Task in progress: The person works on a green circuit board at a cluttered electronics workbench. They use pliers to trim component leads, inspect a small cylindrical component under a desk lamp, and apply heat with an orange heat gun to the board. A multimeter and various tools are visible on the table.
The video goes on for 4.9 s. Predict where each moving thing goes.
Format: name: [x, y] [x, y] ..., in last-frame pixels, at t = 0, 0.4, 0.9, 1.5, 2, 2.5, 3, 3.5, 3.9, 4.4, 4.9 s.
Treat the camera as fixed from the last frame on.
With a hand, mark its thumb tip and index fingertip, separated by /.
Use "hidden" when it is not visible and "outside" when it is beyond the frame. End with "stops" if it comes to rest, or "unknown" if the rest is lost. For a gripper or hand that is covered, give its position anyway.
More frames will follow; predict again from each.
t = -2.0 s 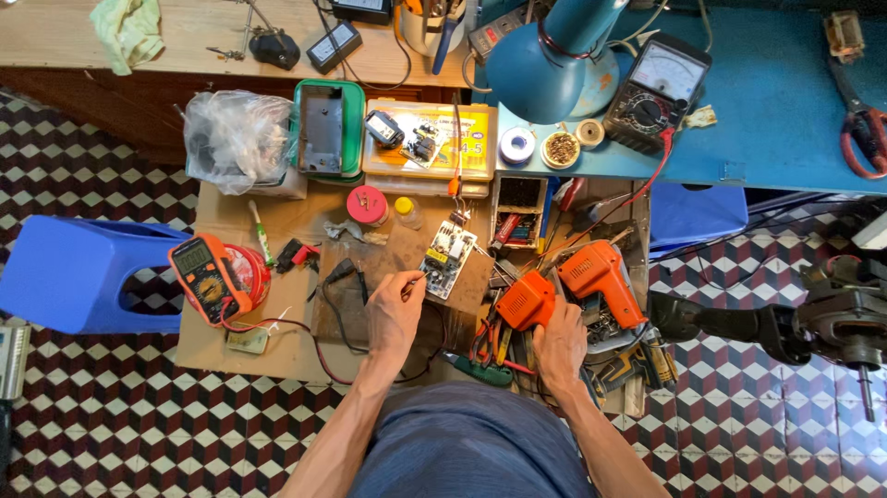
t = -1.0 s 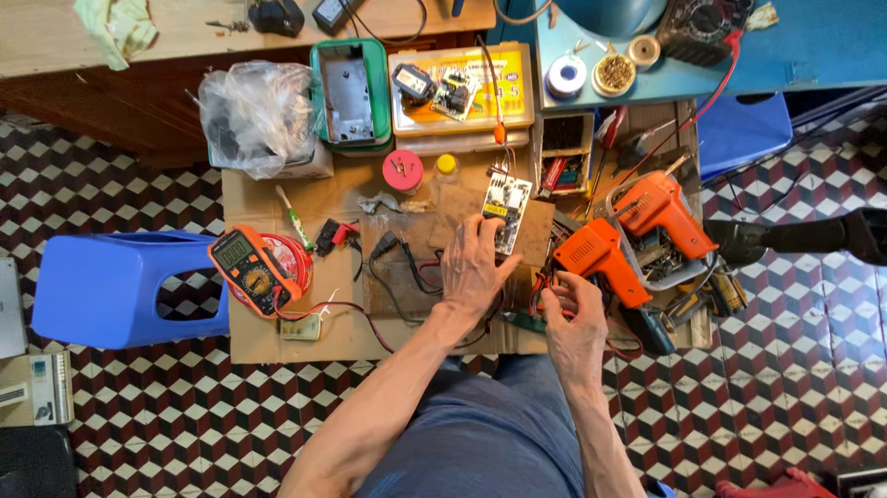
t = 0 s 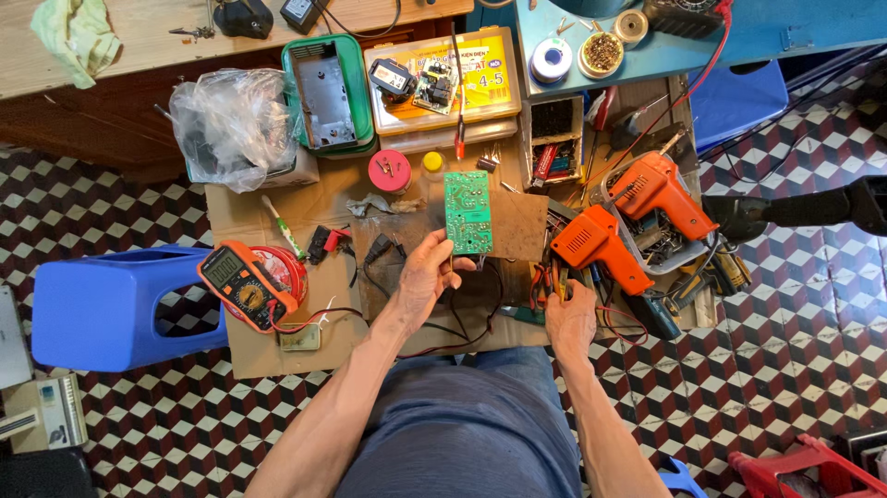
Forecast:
orange-handled cutting pliers: [560, 286] [556, 278] [562, 282] [490, 282] [480, 271] [477, 275] [517, 256] [527, 264] [532, 277] [522, 220] [508, 222]
left hand: [447, 241]/[462, 231] [454, 244]/[467, 236] [453, 244]/[464, 240] [456, 245]/[463, 238] [456, 248]/[462, 244] [457, 253]/[464, 248] [442, 258]/[440, 246] [498, 298]/[499, 320] [509, 318]/[507, 347] [455, 273]/[443, 259] [465, 264]/[456, 253]
right hand: [553, 294]/[569, 282] [557, 287]/[565, 279] [564, 303]/[572, 294] [492, 280]/[478, 289] [482, 271]/[469, 280] [480, 281]/[471, 289] [518, 260]/[503, 260] [527, 284]/[515, 280] [533, 301]/[515, 304] [492, 224]/[494, 219] [482, 237]/[486, 211]

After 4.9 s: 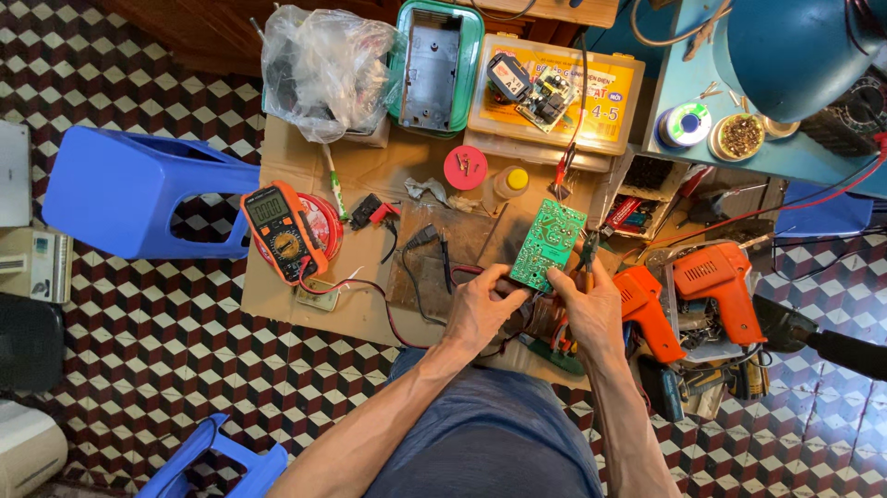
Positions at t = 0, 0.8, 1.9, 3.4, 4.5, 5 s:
green circuit board: [547, 246] [555, 252] [568, 245] [558, 253] [563, 256] [564, 262]
orange-handled cutting pliers: [586, 268] [594, 269] [594, 267] [591, 273] [571, 298] [576, 299]
left hand: [522, 292]/[515, 275] [520, 265]/[529, 258] [547, 266]/[553, 260] [545, 278]/[541, 266] [523, 267]/[534, 262] [524, 271]/[535, 268]
right hand: [552, 274]/[565, 245] [563, 276]/[569, 250] [581, 275]/[569, 255] [564, 283]/[574, 257] [560, 301]/[552, 319] [567, 305]/[561, 319]

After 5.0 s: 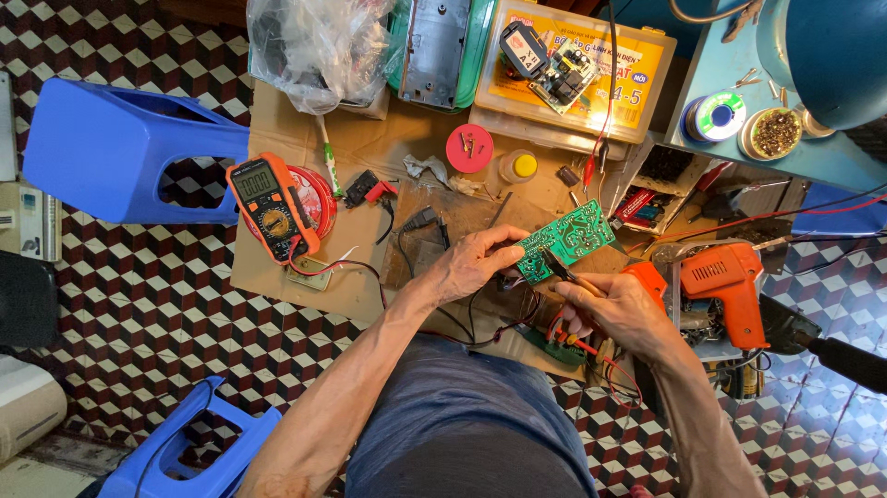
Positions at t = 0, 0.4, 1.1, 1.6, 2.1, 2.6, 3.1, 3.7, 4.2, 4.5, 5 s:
orange-handled cutting pliers: [575, 281] [579, 276] [574, 305] [598, 299] [601, 296] [594, 288] [582, 289] stops
left hand: [520, 251]/[533, 247] [520, 252]/[533, 247] [517, 247]/[531, 240] [524, 251]/[535, 241] [525, 254]/[533, 243] [530, 259]/[537, 246] [535, 268]/[539, 250] stops
right hand: [565, 287]/[558, 300] [570, 280]/[580, 308] [563, 314]/[571, 308] [591, 317]/[602, 330] [600, 316]/[615, 330] [585, 301]/[579, 302] [570, 296]/[579, 313] [574, 296]/[580, 291] [572, 297]/[584, 325] [571, 295]/[593, 333] [576, 295]/[602, 331]

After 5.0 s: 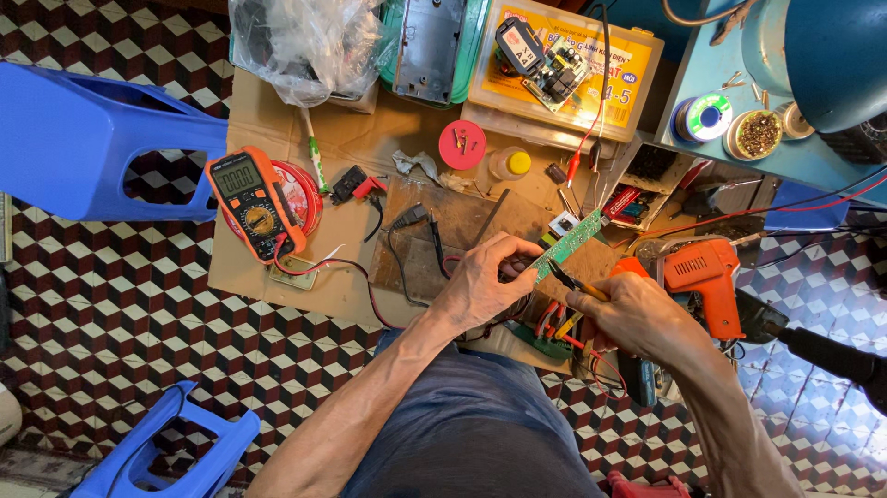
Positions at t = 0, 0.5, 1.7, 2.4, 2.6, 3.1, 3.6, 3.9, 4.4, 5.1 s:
orange-handled cutting pliers: [579, 286] [581, 282] [578, 280] [577, 279] [577, 279] [575, 282] [572, 291] [599, 285] [590, 285] [587, 309]
left hand: [535, 274]/[537, 256] [535, 273]/[541, 255] [533, 269]/[538, 253] [533, 267]/[538, 252] [531, 267]/[536, 254] [531, 268]/[536, 253] [529, 266]/[532, 250] [525, 260]/[526, 245] [512, 252]/[527, 243] [519, 257]/[523, 246]
right hand: [570, 296]/[594, 332] [574, 291]/[599, 320] [563, 288]/[586, 319] [564, 287]/[591, 318] [562, 285]/[590, 315] [566, 288]/[589, 310] [561, 297]/[583, 313] [585, 293]/[587, 316] [578, 293]/[570, 311] [590, 331]/[598, 340]

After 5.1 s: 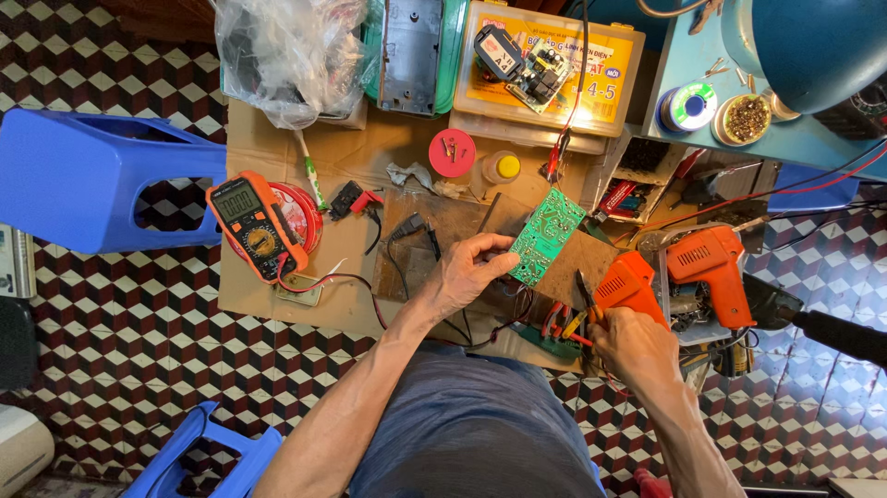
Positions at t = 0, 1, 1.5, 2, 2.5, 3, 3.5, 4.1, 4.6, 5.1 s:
orange-handled cutting pliers: [590, 304] [576, 300] [558, 300] [560, 299] [561, 297] [563, 297] [566, 297] [567, 289] [582, 305] [578, 302]
left hand: [514, 259]/[518, 247] [517, 267]/[516, 255] [527, 275]/[521, 260] [528, 276]/[523, 261] [529, 280]/[524, 261] [531, 281]/[527, 263] [531, 283]/[528, 264] [518, 270]/[523, 259] stops
right hand: [596, 327]/[605, 334] [572, 316]/[575, 307] [550, 308]/[566, 304] [551, 304]/[571, 307] [552, 302]/[567, 305] [551, 304]/[570, 308] [551, 301]/[577, 312] [551, 291]/[561, 324] [575, 315]/[591, 336] [578, 318]/[595, 341]

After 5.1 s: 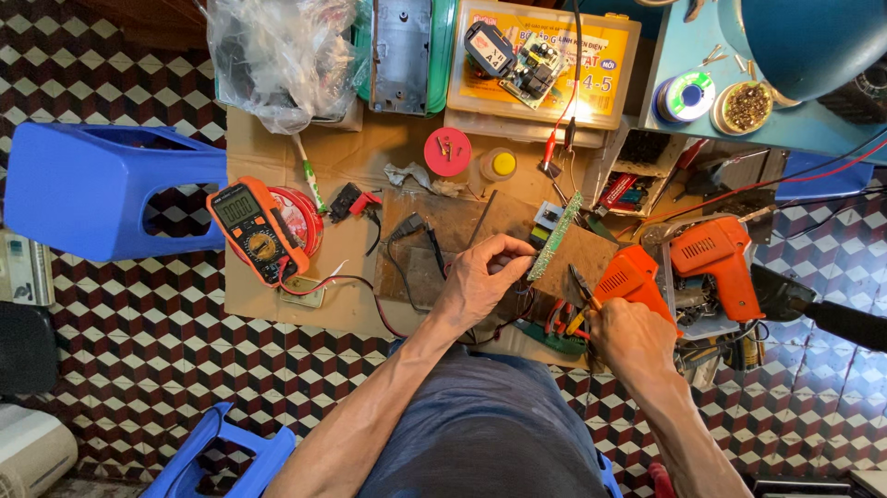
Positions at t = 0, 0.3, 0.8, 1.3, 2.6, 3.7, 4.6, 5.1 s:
orange-handled cutting pliers: [588, 296] [572, 292] [575, 297] [576, 296] [576, 295] [601, 290] [567, 321] hidden
black power cord with plug: [405, 227] [405, 227] [405, 227] [405, 227] [405, 227] [405, 227] [396, 257] [532, 343]
left hand: [524, 264]/[527, 256] [526, 265]/[529, 257] [526, 265]/[529, 257] [526, 264]/[530, 258] [525, 262]/[530, 256] [499, 260]/[508, 251] [389, 221]/[403, 221] [447, 307]/[473, 302]
right hand: [588, 312]/[606, 335] [577, 308]/[572, 294] [569, 306]/[565, 293] [569, 304]/[561, 296] [566, 302]/[562, 294] [588, 295]/[595, 313] [538, 328]/[554, 324] [572, 324]/[517, 314]

